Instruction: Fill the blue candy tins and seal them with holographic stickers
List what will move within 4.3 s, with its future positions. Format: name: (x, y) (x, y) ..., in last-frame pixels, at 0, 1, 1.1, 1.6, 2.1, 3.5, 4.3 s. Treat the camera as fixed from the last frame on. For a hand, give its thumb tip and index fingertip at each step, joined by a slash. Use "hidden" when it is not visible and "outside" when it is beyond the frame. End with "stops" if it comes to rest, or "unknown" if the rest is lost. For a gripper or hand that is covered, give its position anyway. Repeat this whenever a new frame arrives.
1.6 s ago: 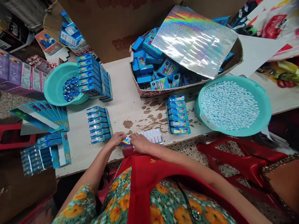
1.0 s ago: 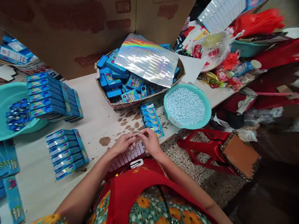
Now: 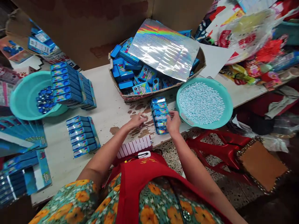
left hand: (147, 120)/(145, 119) (111, 145)/(110, 145) (111, 145)/(110, 144) (112, 144)/(110, 143) (128, 134)/(128, 137) (155, 114)/(154, 110) (156, 117)/(153, 115)
right hand: (170, 115)/(169, 113) (117, 156)/(115, 152) (116, 151)/(114, 145) (116, 153)/(115, 152) (128, 131)/(130, 132) (163, 110)/(164, 112) (164, 109)/(167, 108)

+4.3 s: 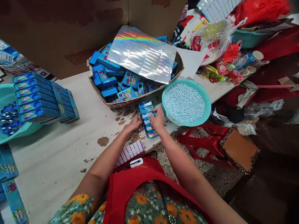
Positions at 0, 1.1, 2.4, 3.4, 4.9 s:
holographic sticker sheet: (128, 154) (122, 154) (126, 157) (126, 157) outside
left hand: (145, 122)/(142, 120) (99, 166)/(97, 164) (142, 112)/(141, 110) (136, 130)/(136, 129) (149, 177)/(145, 162)
right hand: (152, 113)/(154, 111) (103, 172)/(100, 166) (147, 108)/(148, 109) (157, 109)/(157, 107) (161, 191)/(154, 182)

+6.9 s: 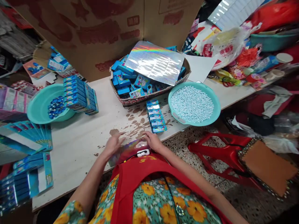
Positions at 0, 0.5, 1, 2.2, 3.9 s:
holographic sticker sheet: (131, 149) (130, 146) (130, 145) (135, 136) (135, 136)
display pack of blue candy tins: (156, 116) (156, 116) (156, 116) (156, 116) (159, 123)
left hand: (124, 139)/(125, 134) (141, 137)/(140, 141) (140, 135)/(138, 138) (146, 102)/(148, 103) (156, 111)/(150, 107)
right hand: (145, 137)/(141, 134) (145, 140)/(141, 135) (145, 142)/(144, 141) (153, 101)/(153, 101) (157, 113)/(158, 112)

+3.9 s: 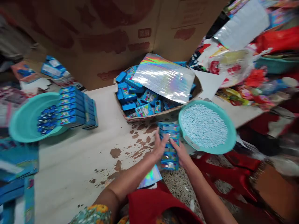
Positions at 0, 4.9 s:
holographic sticker sheet: (149, 178) (142, 175)
display pack of blue candy tins: (169, 146) outside
left hand: (171, 138)/(161, 128) (144, 169)/(142, 161)
right hand: (172, 139)/(170, 135) (171, 171)/(171, 170)

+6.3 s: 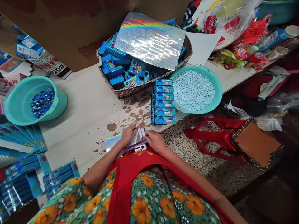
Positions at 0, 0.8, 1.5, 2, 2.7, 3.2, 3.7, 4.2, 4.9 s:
holographic sticker sheet: (125, 141) (137, 140) (128, 144) (125, 147) (125, 148) (125, 148) (129, 142) (124, 146) (133, 140)
left hand: (137, 129)/(137, 129) (160, 118)/(159, 116) (138, 134)/(137, 130) (131, 134)/(131, 136) (151, 133)/(150, 138) (159, 109)/(157, 108) (140, 129)/(140, 126) (129, 134)/(128, 137) (153, 120)/(151, 126)
right hand: (144, 137)/(144, 137) (167, 117)/(168, 120) (180, 121)/(182, 117) (138, 136)/(135, 131) (155, 130)/(155, 132) (168, 109)/(170, 110) (174, 116)/(177, 111) (136, 138)/(132, 136) (159, 116)/(160, 116)

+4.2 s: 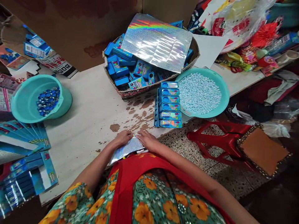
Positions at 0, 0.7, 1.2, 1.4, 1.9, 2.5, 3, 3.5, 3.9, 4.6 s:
holographic sticker sheet: (127, 148) (138, 142) (138, 142) (138, 142) (129, 147) (127, 147) (125, 146) (134, 144) stops
left hand: (132, 136)/(131, 139) (159, 124)/(157, 130) (165, 105)/(162, 103) (158, 110)/(157, 106) (129, 138)/(128, 142) (128, 135)/(127, 139) (128, 134)/(126, 138) (145, 128)/(146, 133) (162, 99)/(162, 95) (146, 117)/(145, 114)
right hand: (139, 140)/(135, 138) (166, 120)/(166, 120) (178, 105)/(180, 102) (176, 104)/(178, 104) (144, 124)/(141, 120) (136, 141)/(132, 132) (137, 143)/(134, 139) (147, 125)/(147, 128) (170, 97)/(171, 98) (178, 99)/(174, 93)

